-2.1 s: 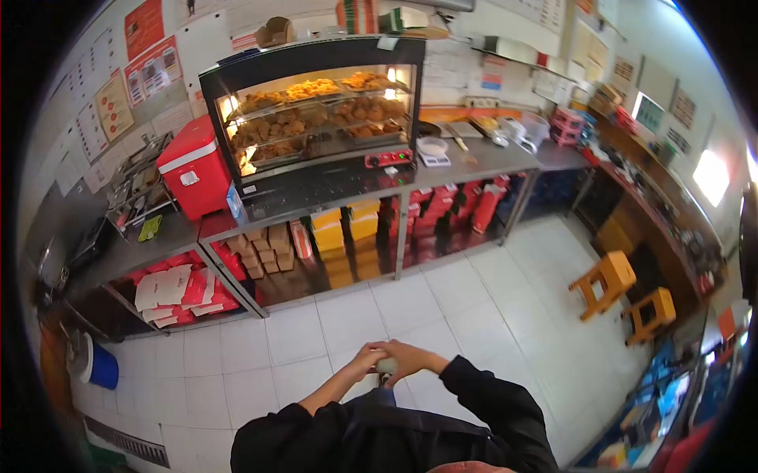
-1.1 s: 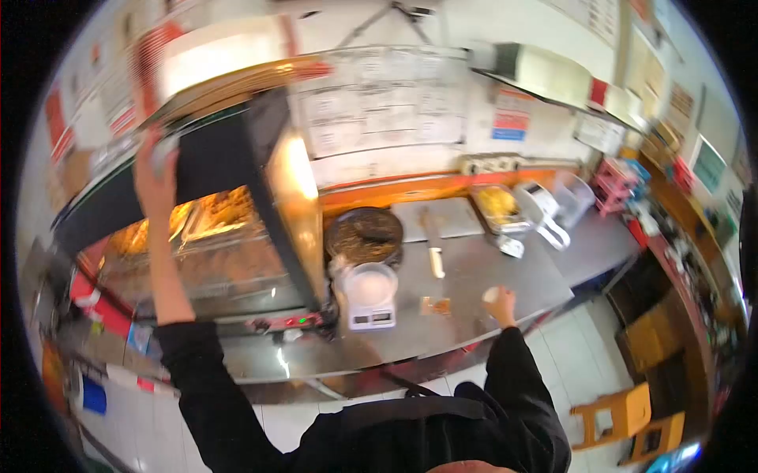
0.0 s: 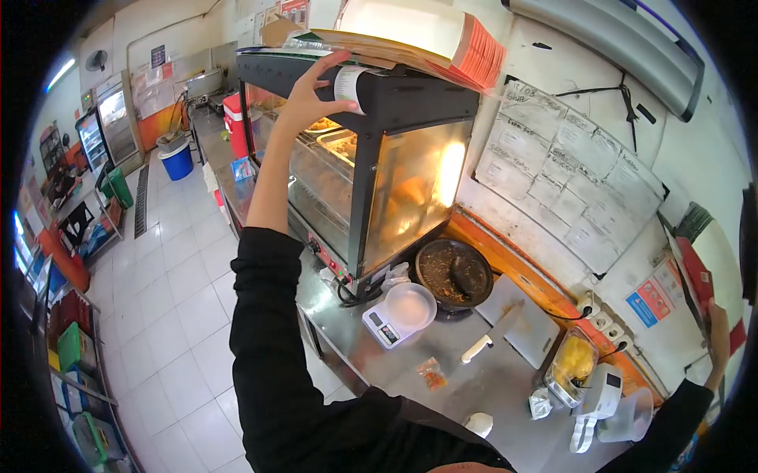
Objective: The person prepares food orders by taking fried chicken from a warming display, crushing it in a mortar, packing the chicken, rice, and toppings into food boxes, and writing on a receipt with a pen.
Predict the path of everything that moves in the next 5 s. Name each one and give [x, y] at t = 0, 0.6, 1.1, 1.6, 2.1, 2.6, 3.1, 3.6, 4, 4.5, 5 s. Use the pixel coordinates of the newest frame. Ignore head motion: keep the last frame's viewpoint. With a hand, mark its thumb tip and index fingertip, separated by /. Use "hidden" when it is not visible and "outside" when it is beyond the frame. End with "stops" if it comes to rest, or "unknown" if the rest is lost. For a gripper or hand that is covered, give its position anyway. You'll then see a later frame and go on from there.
white wrapped rice ball: [478, 425] [478, 425] [478, 425] [480, 420] [488, 425] [495, 430] [502, 435] stops
red and white food box: [696, 274] [702, 281] [654, 356] [437, 340] [482, 409] [503, 429] [508, 421] stops
left hand: [355, 107]/[347, 57] [688, 327]/[692, 305] [651, 352]/[663, 296] [435, 325]/[460, 338] [468, 389]/[474, 407] [411, 285]/[414, 278] [382, 265]/[383, 259] [223, 312]/[223, 303] [190, 278]/[189, 271] [203, 202]/[203, 194] [225, 192]/[223, 190]
right hand: [714, 305]/[709, 309] [709, 305]/[713, 297] [702, 389]/[704, 375] [469, 420]/[502, 412] [461, 412]/[477, 399] [495, 441]/[511, 419] [450, 362]/[450, 348] [206, 294]/[192, 293] [191, 264]/[182, 269] [205, 221]/[202, 226] [238, 177]/[230, 181]

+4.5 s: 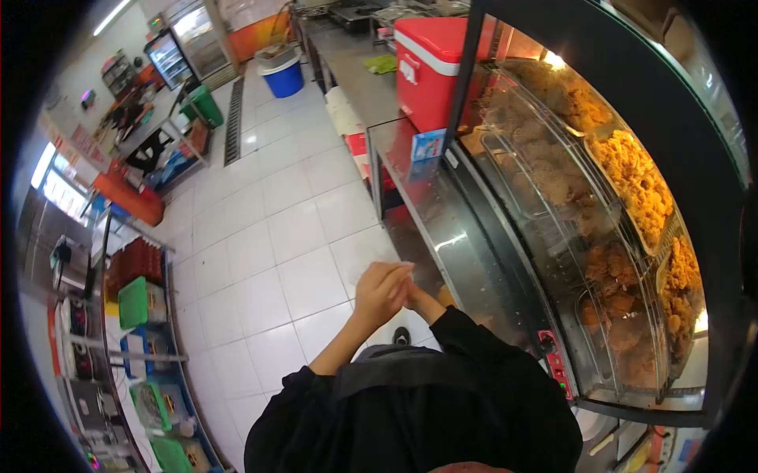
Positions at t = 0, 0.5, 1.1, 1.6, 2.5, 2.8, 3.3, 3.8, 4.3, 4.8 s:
large fried chicken piece: hidden [554, 185] [554, 185] [554, 185] [524, 171] [458, 240] [470, 428] outside [636, 421] [631, 392]
sliding glass door: [545, 154] [545, 154] [544, 177] [605, 276] [607, 271] [596, 257] [533, 142] hidden hidden hidden
left hand: [413, 281]/[417, 271] [434, 228]/[429, 224] [531, 167]/[543, 141] [571, 272]/[596, 244] [558, 260]/[598, 213] [558, 247]/[588, 203] [501, 156]/[498, 116] [504, 384]/[518, 375] [560, 423]/[565, 423] [515, 450]/[520, 447]
right hand: [385, 268]/[373, 265] [455, 197]/[430, 190] [503, 240]/[500, 234] [483, 192]/[506, 190] [511, 156]/[533, 153] [443, 222]/[458, 209] [462, 423]/[481, 432] outside [634, 425]/[639, 411] [629, 402]/[641, 377]

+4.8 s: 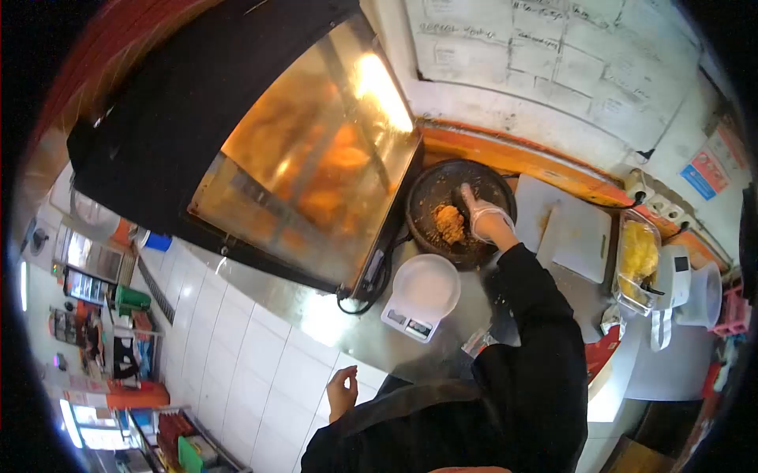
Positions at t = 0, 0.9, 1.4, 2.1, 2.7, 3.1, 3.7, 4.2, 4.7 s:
dark stone pestle: [467, 203] [460, 217] [459, 206] [453, 203] [467, 184] [470, 188] hidden hidden hidden
left hand: [352, 375]/[354, 369] [326, 366]/[326, 361] [314, 379]/[314, 373] [317, 367]/[318, 365] [334, 356]/[330, 346] [336, 368]/[334, 359] [347, 379]/[338, 363] [344, 387]/[332, 371] [341, 388]/[329, 373]
right hand: [482, 228]/[469, 191] [440, 212]/[455, 196] [444, 204]/[456, 198] [438, 200]/[453, 184] [458, 187]/[454, 162] [475, 199]/[468, 172] [430, 222]/[438, 206] [437, 229]/[449, 220] [442, 234]/[460, 200]

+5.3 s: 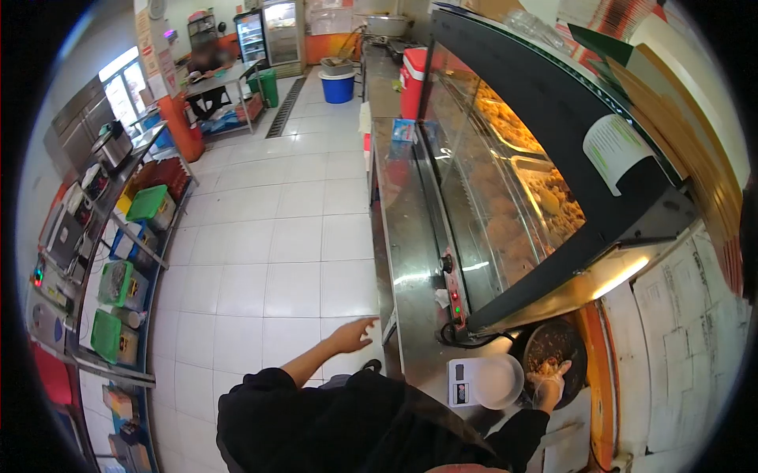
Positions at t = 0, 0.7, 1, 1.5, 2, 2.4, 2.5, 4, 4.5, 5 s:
large fried chicken piece: [546, 367] [546, 368] [546, 368] [549, 371] [552, 373] [570, 381] [575, 381] outside outside hidden
sliding glass door: [459, 130] [448, 116] [436, 102] stops
left hand: [369, 341]/[378, 319] [459, 111]/[457, 92] [423, 170]/[420, 153] [363, 255]/[359, 243] [379, 285]/[381, 273] [380, 307]/[381, 293] [380, 311]/[381, 297] outside outside [335, 370]/[326, 368]

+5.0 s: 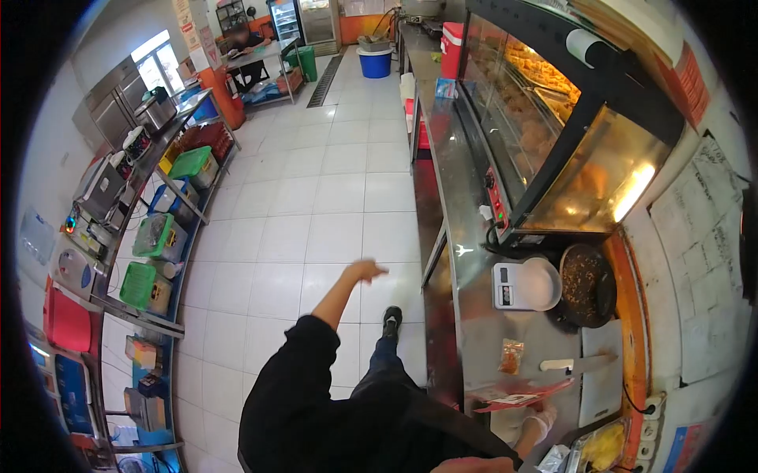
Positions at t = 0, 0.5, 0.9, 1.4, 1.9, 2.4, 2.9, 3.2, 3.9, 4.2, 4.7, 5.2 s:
sliding glass door: [540, 145] [540, 145] [540, 145] [540, 145] [540, 145] [540, 145] [540, 145] [536, 133] [507, 101] [506, 99] [516, 116] [521, 121]
left hand: [387, 275]/[376, 278] [408, 353]/[396, 359] [409, 341]/[399, 343] [430, 230]/[425, 234] [548, 26]/[550, 19] [543, 79]/[544, 68] [458, 266]/[480, 259] [552, 119]/[543, 91] [522, 86]/[509, 67] [514, 80]/[504, 63] [512, 85]/[504, 70] [512, 86]/[503, 72]
right hand: [535, 407]/[541, 398] [547, 390]/[560, 383] [557, 378]/[577, 373] [586, 405]/[600, 429] [540, 353]/[564, 395] [509, 386]/[524, 418] [510, 265]/[536, 293] [498, 298]/[513, 296] [498, 296]/[505, 288] [489, 259]/[494, 257] [582, 124]/[590, 122] [588, 120]/[596, 125]

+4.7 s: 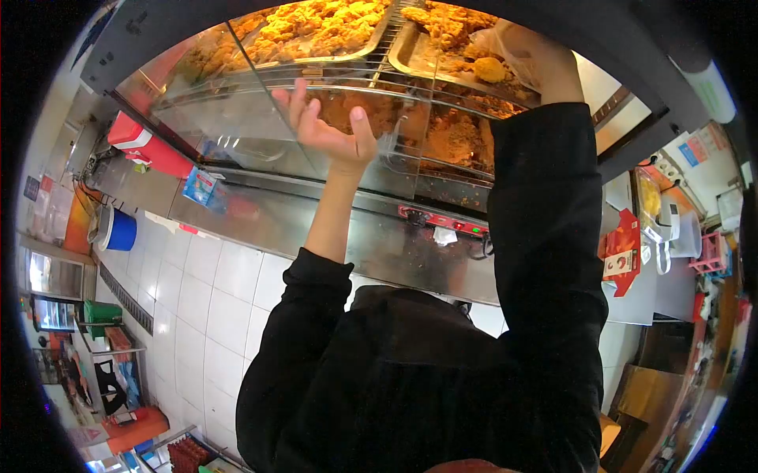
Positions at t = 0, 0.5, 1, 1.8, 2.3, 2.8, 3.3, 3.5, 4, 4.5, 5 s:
sliding glass door: [343, 118] [355, 116] [348, 116] [344, 128] [349, 129] [342, 117] [346, 110] [346, 111] [356, 119] [357, 124] [363, 121]
handful of crispy fried bits: hidden hidden hidden hidden hidden hidden hidden hidden [570, 257] [558, 215] [558, 215]
left hand: [353, 107]/[317, 101] [355, 108]/[317, 104] [357, 105]/[317, 102] [361, 108]/[325, 105] [363, 107]/[328, 104] [367, 109]/[333, 103] [365, 111]/[337, 103] [367, 110]/[337, 100] [375, 112]/[344, 104] [385, 113]/[357, 103] [397, 113]/[342, 81]
right hand: [489, 51]/[486, 36] [491, 39]/[492, 32] [504, 18]/[485, 22] [559, 210]/[559, 212] [581, 214]/[591, 207] [541, 258]/[540, 239] [451, 62]/[471, 60] [448, 55]/[458, 46] [566, 256]/[572, 252] [563, 260]/[577, 255] [563, 268]/[574, 265]

